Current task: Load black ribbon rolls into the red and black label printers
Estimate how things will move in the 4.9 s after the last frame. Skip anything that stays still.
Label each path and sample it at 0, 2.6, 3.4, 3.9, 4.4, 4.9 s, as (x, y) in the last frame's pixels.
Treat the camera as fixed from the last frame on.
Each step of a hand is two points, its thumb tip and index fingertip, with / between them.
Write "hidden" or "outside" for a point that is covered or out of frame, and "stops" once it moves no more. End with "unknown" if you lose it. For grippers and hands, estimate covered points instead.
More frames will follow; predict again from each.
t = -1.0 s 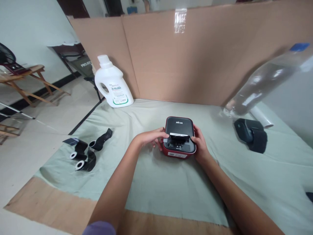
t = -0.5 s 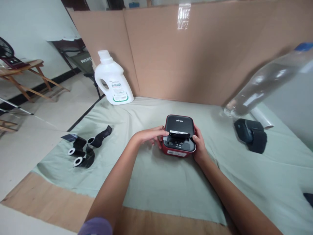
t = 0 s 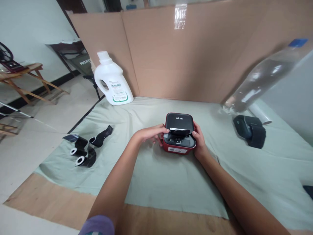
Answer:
red and black label printer: (179, 133) (114, 107) stops
small black label printer: (248, 131) (248, 131) (247, 127) (244, 128) (189, 132) (181, 135)
left hand: (170, 131)/(169, 131) (106, 109)/(110, 100) (176, 152)/(180, 140) (181, 166)/(183, 150) (179, 164)/(182, 152) (168, 153)/(169, 156)

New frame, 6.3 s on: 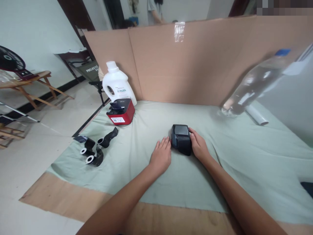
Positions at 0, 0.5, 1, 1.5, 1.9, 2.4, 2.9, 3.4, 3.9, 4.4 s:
left hand: (169, 150)/(172, 142) (159, 129)/(159, 122) (149, 130)/(143, 124) (166, 130)/(168, 123) (172, 140)/(172, 129) (166, 143)/(174, 132) (167, 144)/(173, 133) (165, 148)/(171, 138) (163, 152)/(171, 142) (164, 154)/(170, 144)
right hand: (191, 134)/(187, 128) (192, 135)/(188, 130) (191, 135)/(187, 130) (190, 135)/(187, 129) (189, 136)/(186, 128) (189, 136)/(186, 128) (188, 138)/(185, 129) (187, 151)/(187, 137) (184, 160)/(189, 139) (185, 160)/(189, 139)

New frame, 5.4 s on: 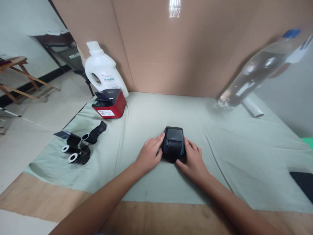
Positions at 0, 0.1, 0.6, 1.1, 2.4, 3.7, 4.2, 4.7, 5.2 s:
left hand: (160, 148)/(167, 134) (160, 149)/(166, 134) (157, 147)/(166, 135) (157, 147)/(166, 135) (160, 141)/(166, 136) (162, 139)/(162, 141) stops

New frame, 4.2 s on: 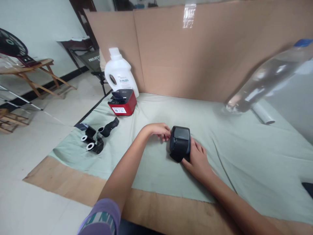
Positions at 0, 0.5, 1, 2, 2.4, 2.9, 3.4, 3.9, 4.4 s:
small black label printer: (180, 144) (180, 143) (180, 143) (181, 142) (181, 140) (182, 141) (183, 141) (180, 137) (180, 138)
black ribbon roll with white core: hidden hidden hidden (182, 135) (182, 135) (183, 137) (184, 127) (137, 125) (115, 126)
left hand: (170, 137)/(169, 139) (169, 137)/(168, 140) (170, 137)/(168, 140) (173, 127)/(177, 125) (174, 119)/(173, 124) (183, 137)/(186, 133) (185, 125)/(191, 120) (140, 126)/(141, 121) (118, 129)/(117, 121)
right hand: (182, 155)/(189, 135) (182, 155)/(188, 135) (183, 155)/(189, 135) (183, 155)/(189, 135) (182, 155)/(189, 135) (182, 156)/(189, 135) (181, 154)/(186, 137) (169, 144)/(172, 134) (109, 207)/(109, 193)

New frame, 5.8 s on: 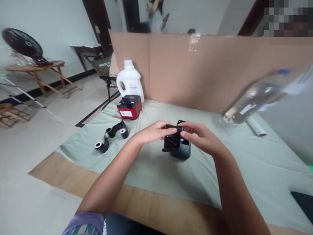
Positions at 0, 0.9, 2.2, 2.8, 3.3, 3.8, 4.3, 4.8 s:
small black label printer: (182, 148) (182, 148) (182, 140) (182, 144) (181, 145) (181, 146) (181, 143) (186, 140)
black ribbon roll with white core: (173, 135) (187, 136) (182, 143) (182, 150) (182, 152) (183, 155) hidden hidden
left hand: (179, 130)/(175, 134) (187, 156)/(183, 165) (183, 159)/(178, 168) (182, 161)/(177, 167) (182, 162)/(178, 168) (184, 162)/(178, 172) (189, 181)/(185, 186) (187, 181)/(184, 185)
right hand: (182, 130)/(178, 128) (190, 134)/(188, 134) (191, 124)/(187, 122) (190, 136)/(186, 136) (184, 140)/(180, 134) (179, 139)/(180, 133) (172, 146)/(183, 132) (184, 151)/(190, 135)

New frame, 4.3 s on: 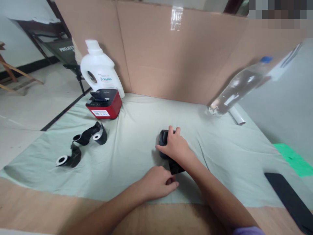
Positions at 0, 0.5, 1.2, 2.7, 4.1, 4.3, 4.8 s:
red and black label printer: (104, 104) (104, 104) (104, 104) (126, 87) (174, 136) stops
small black label printer: (167, 143) (172, 140) (229, 127) stops
left hand: (177, 184)/(173, 189) (176, 184)/(172, 187) (173, 191)/(174, 190) (114, 81)/(112, 76) (165, 144)/(159, 127) (162, 142)/(160, 130) (163, 142)/(161, 141)
right hand: (159, 146)/(170, 129) (171, 151)/(177, 132) (221, 125)/(240, 118) (122, 99)/(147, 80) (171, 152)/(186, 132) stops

